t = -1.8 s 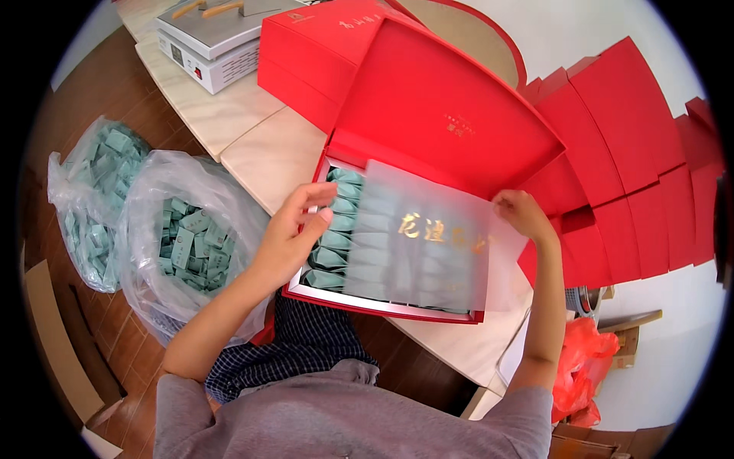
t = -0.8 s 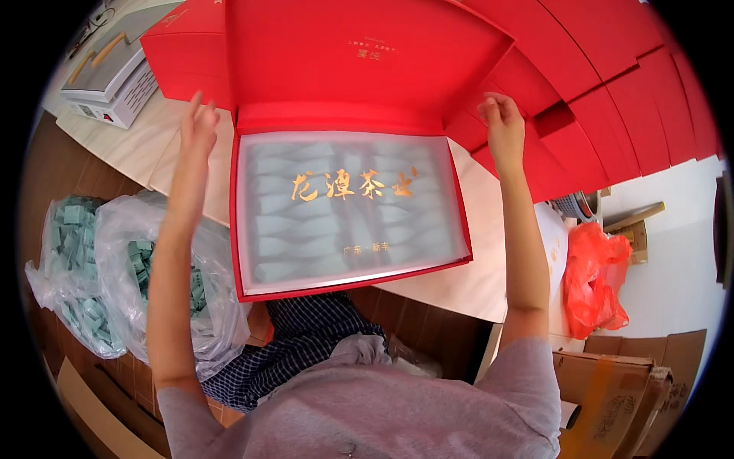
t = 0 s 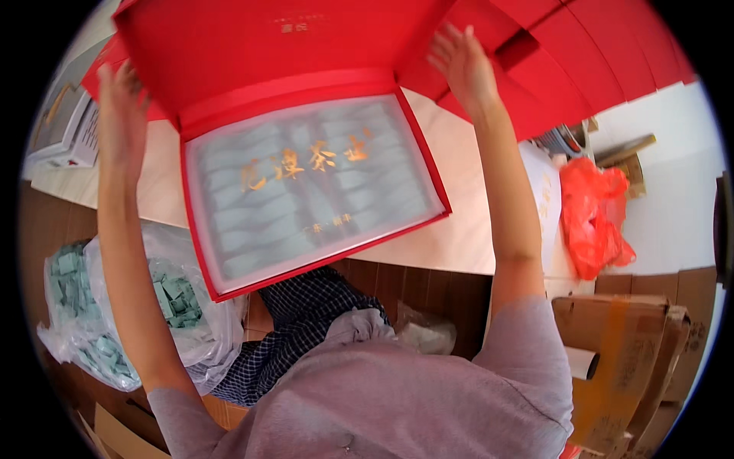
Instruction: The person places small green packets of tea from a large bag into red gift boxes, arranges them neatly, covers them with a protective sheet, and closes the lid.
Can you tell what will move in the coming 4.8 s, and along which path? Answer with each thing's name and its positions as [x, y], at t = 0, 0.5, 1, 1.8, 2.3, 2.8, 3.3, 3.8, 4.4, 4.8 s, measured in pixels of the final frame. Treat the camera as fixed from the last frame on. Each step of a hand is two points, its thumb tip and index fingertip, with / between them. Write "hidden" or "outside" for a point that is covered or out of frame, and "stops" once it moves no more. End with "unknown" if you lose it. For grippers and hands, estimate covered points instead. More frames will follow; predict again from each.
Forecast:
red gift box: [310, 174] [309, 185] [315, 183] outside [156, 0] outside outside stops
red gift box: hidden hidden hidden hidden hidden hidden hidden hidden [370, 61] [306, 188]
left hand: [105, 70]/[138, 54] [190, 133]/[190, 103] [208, 173]/[184, 150] [59, 102]/[85, 70] [115, 23]/[134, 31] [131, 9]/[96, 52] [182, 15]/outside outside [119, 125]/[167, 84] [170, 186]/[196, 183]
right hand: [470, 28]/[440, 28] [419, 99]/[414, 88] [428, 118]/[433, 104] unknown

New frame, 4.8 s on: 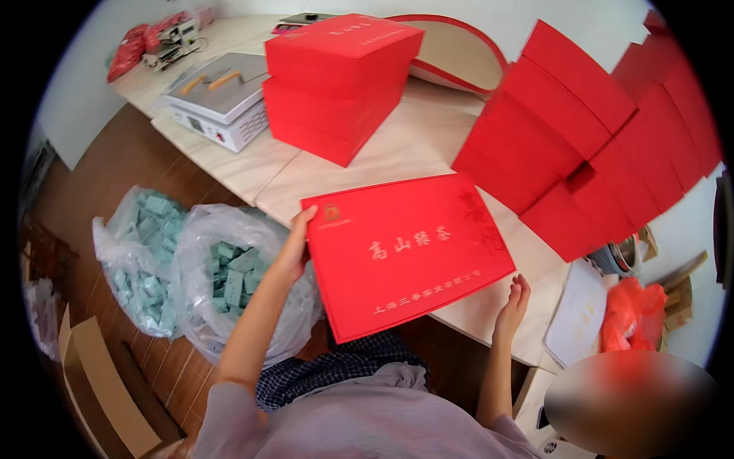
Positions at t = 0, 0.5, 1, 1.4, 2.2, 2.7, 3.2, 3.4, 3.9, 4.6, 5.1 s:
red gift box: [407, 252] [413, 249] [416, 258] [407, 252] [390, 237] stops
bunch of green tea packets: hidden hidden hidden hidden hidden hidden [273, 302] [261, 323] stops
left hand: [312, 206]/[324, 215] [317, 201]/[312, 189] [309, 181]/[328, 172] [320, 168]/[317, 167] [250, 312]/[248, 304] [306, 342]/[304, 334] [274, 311]/[273, 303] [260, 312]/[256, 306] [266, 315]/[262, 317] [252, 315]/[261, 314] [252, 316]/[264, 313]
right hand: [522, 287]/[523, 276] [522, 278]/[510, 271] [536, 166]/[542, 149] [494, 246]/[499, 225] [258, 327]/[247, 321] [308, 285]/[311, 269] [287, 295]/[285, 292] [280, 315]/[282, 313] [288, 276]/[305, 265] [283, 280]/[290, 281] [276, 296]/[267, 287]

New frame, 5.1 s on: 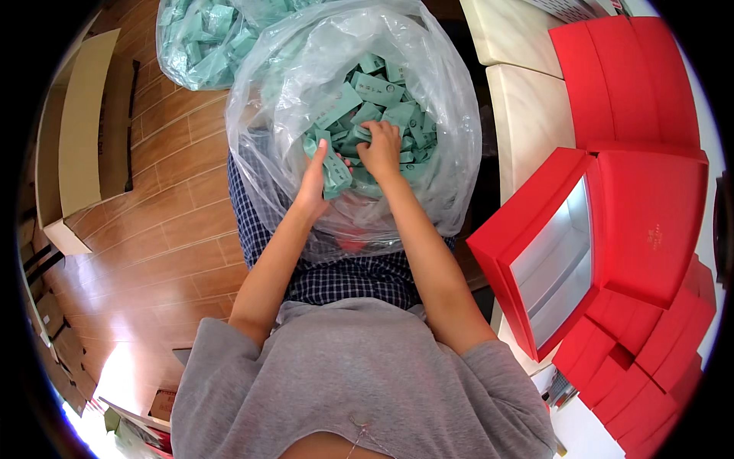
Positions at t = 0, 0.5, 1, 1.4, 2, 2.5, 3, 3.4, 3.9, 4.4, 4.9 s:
bunch of green tea packets: [329, 164] [342, 161] [345, 157] [368, 174] [581, 220] [571, 214] stops
bunch of green tea packets: hidden hidden hidden hidden hidden hidden hidden hidden hidden [369, 166] [373, 148]
left hand: [327, 144]/[338, 148] [348, 147]/[346, 144] [343, 144]/[332, 136] [376, 194]/[362, 136] [458, 266]/[476, 220] [425, 220]/[435, 200] [376, 237]/[374, 232] [378, 243]/[381, 237] [382, 240]/[385, 234] [383, 228]/[386, 217] [330, 145]/[341, 149]
right hand: [367, 141]/[366, 124] [377, 130]/[398, 117] [386, 143]/[385, 138] [379, 175]/[378, 150] [571, 232]/[597, 228] [564, 251]/[605, 233] [373, 176]/[379, 153] [374, 201]/[382, 165] [379, 195]/[374, 165] [375, 185]/[374, 158] [368, 163]/[390, 132]

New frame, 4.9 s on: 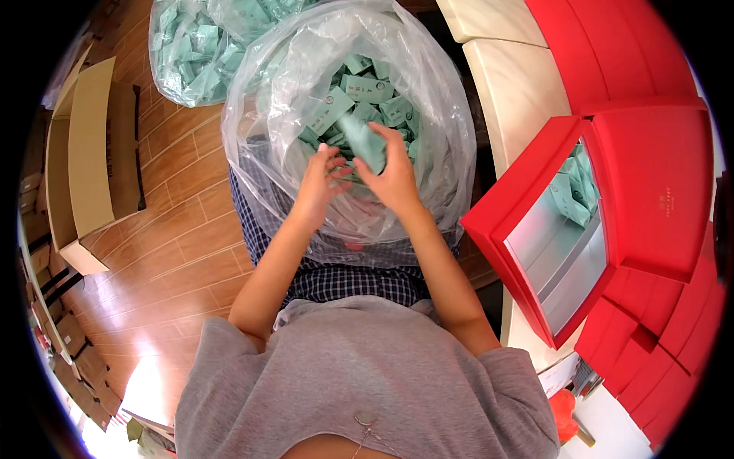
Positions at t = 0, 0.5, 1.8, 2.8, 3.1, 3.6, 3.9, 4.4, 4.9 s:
bunch of green tea packets: [364, 142] [339, 191] [316, 175] [323, 171] [321, 187] [316, 181] [342, 174] [351, 183] [582, 239]
left hand: [322, 145]/[336, 148] [342, 173]/[360, 182] [275, 152]/[314, 154] [314, 166]/[324, 160] [320, 172]/[334, 169] [314, 159]/[311, 154] [336, 155]/[331, 150] [356, 202]/[342, 151] [440, 279]/[462, 197]
right hand: [360, 157]/[380, 125] [357, 202]/[355, 160] [330, 209]/[348, 175] [339, 177]/[343, 170] [364, 168]/[371, 162] [382, 156]/[392, 147] [350, 190]/[370, 174] [375, 182]/[360, 185] [577, 268]/[606, 261]

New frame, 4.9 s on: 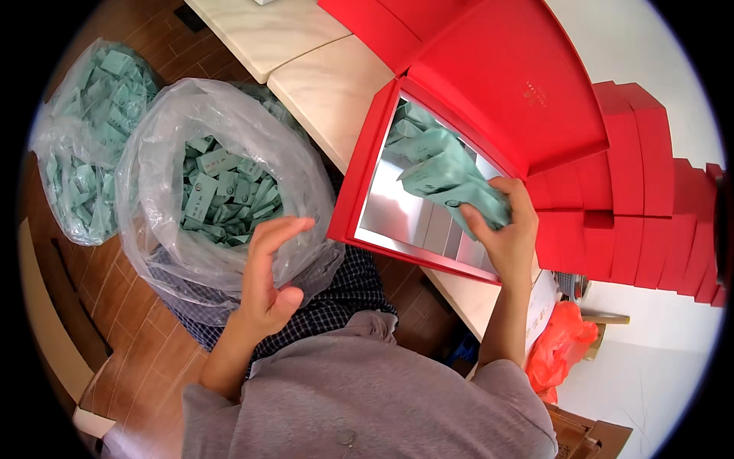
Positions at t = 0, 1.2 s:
bunch of green tea packets: [453, 181] [424, 177]
left hand: [301, 301]/[295, 221] [261, 253]/[258, 245]
right hand: [463, 210]/[490, 185] [242, 224]/[229, 204]

